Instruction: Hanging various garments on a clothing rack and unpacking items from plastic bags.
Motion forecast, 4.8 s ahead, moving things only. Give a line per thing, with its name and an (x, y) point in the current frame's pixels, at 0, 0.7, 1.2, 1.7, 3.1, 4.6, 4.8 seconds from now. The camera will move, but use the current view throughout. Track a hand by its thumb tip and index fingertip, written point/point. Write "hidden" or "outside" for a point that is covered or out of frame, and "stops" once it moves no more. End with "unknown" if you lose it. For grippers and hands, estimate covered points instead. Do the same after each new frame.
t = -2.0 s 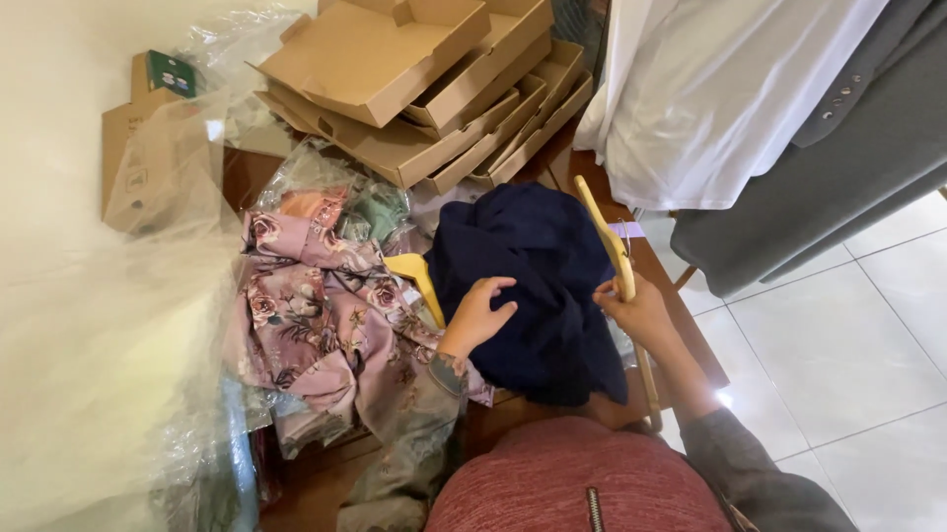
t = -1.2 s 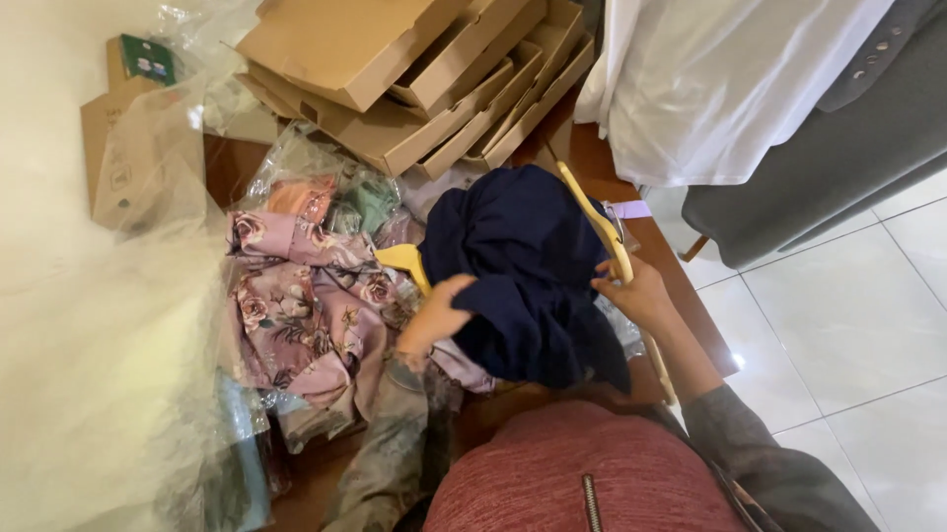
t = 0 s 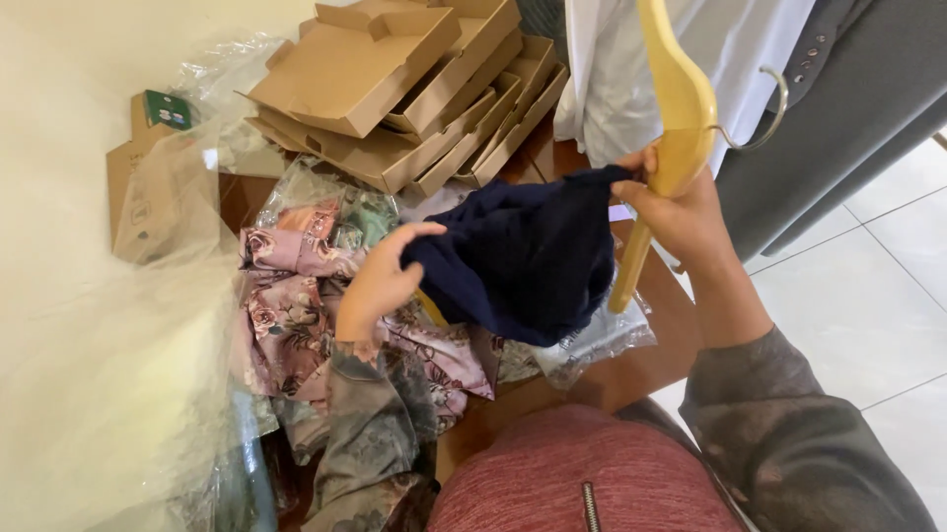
navy blue garment: (521, 254) (501, 286) (505, 274) (527, 279) (504, 297) (515, 259) (524, 242)
light wooden hanger: (684, 133) (595, 210) (633, 226) (618, 178) (534, 230) (659, 109) (756, 68)
left hand: (430, 262)/(438, 222) (484, 324)/(486, 310) (557, 225)/(561, 212) (532, 217)/(553, 203) (439, 204)/(466, 195) (477, 220)/(468, 197) (436, 199)/(401, 155)
right hand: (614, 192)/(643, 172) (596, 244)/(601, 230) (640, 276)/(638, 268) (577, 223)/(597, 203) (506, 276)/(513, 242) (605, 193)/(621, 170) (688, 166)/(708, 137)

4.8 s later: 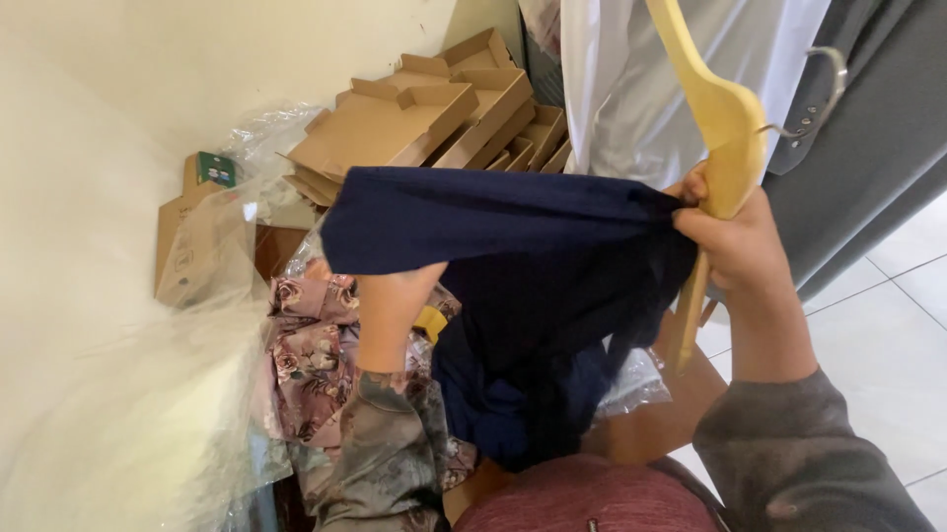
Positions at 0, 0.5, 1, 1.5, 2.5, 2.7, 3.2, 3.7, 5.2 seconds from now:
navy blue garment: (525, 288) (520, 294) (520, 329) (501, 349) (539, 335) (528, 342) (518, 354) (518, 354) (534, 347)
light wooden hanger: (729, 140) (698, 163) (663, 262) (594, 312) (731, 150) (699, 159) (589, 175) (615, 261) (661, 299)
left hand: (450, 249)/(422, 211) (412, 219)/(377, 184) (401, 229)/(331, 181) (354, 321)/(292, 277) (489, 295)/(475, 259) (477, 333)/(494, 325) (485, 357)/(524, 305) (471, 354)/(486, 269) (415, 206)/(416, 182)
right hand: (677, 222)/(692, 197) (652, 224)/(678, 214) (633, 313)/(640, 292) (584, 356)/(585, 339) (675, 231)/(693, 206) (655, 224)/(673, 201) (597, 230)/(600, 229) (576, 291)/(568, 288) (655, 322)/(638, 296)

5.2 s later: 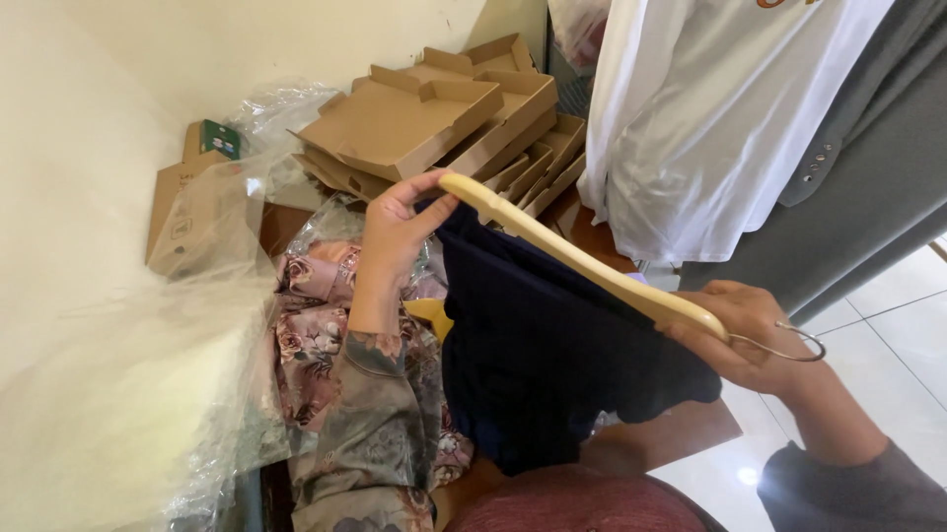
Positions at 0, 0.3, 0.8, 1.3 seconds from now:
light wooden hanger: (681, 312) (679, 312) (652, 322) (615, 272)
left hand: (444, 198)/(446, 175) (442, 227)/(441, 208) (427, 231)/(433, 217) (496, 298)/(493, 280)
right hand: (673, 333)/(658, 308) (671, 337)/(662, 316) (643, 346)/(642, 329) (610, 289)/(625, 285)

